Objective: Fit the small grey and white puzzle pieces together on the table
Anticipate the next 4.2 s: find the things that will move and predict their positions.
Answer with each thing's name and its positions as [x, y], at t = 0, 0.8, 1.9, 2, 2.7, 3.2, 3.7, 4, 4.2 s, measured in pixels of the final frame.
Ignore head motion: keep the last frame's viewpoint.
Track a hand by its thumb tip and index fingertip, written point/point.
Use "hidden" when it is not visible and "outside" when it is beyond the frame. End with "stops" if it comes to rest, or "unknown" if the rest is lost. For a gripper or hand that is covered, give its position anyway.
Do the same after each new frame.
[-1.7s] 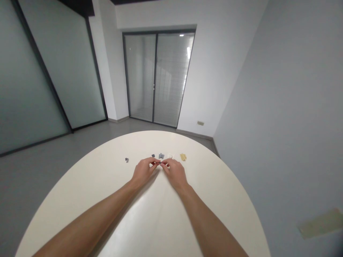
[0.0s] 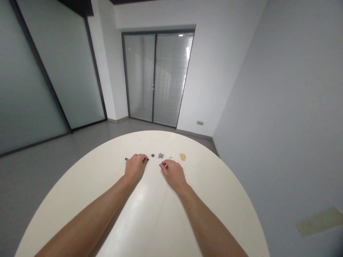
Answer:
small light grey puzzle piece: [126, 161] [126, 161] hidden hidden [157, 168] [157, 167] [158, 164] [159, 162] [160, 161]
left hand: [145, 159]/[147, 160] [149, 161]/[151, 161] [150, 161]/[143, 157] [150, 161]/[145, 156] [154, 170]/[163, 165] [156, 167]/[160, 160] [156, 165]/[158, 161] stops

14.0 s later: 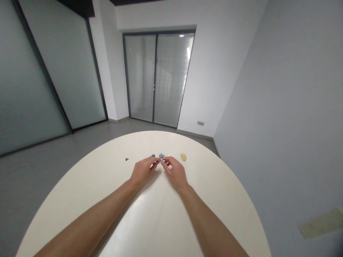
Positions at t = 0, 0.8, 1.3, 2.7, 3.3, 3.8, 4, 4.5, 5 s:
small charcoal puzzle piece: [127, 159] [127, 159] [127, 159] [127, 159] [127, 159] [127, 159] [132, 160] [144, 163] [157, 166]
left hand: [157, 163]/[160, 161] [158, 162]/[159, 162] [157, 164]/[159, 164] [155, 165]/[157, 168] [154, 165]/[157, 167] [150, 161]/[152, 161] [144, 159]/[139, 152] [151, 163]/[147, 152] [154, 166]/[161, 158]
right hand: [163, 162]/[162, 161] [163, 163]/[161, 161] [163, 165]/[161, 164] [162, 153]/[162, 154] [162, 154]/[161, 154] [160, 158]/[159, 157] [157, 163]/[156, 164] [164, 169]/[161, 169] [164, 169]/[162, 169]

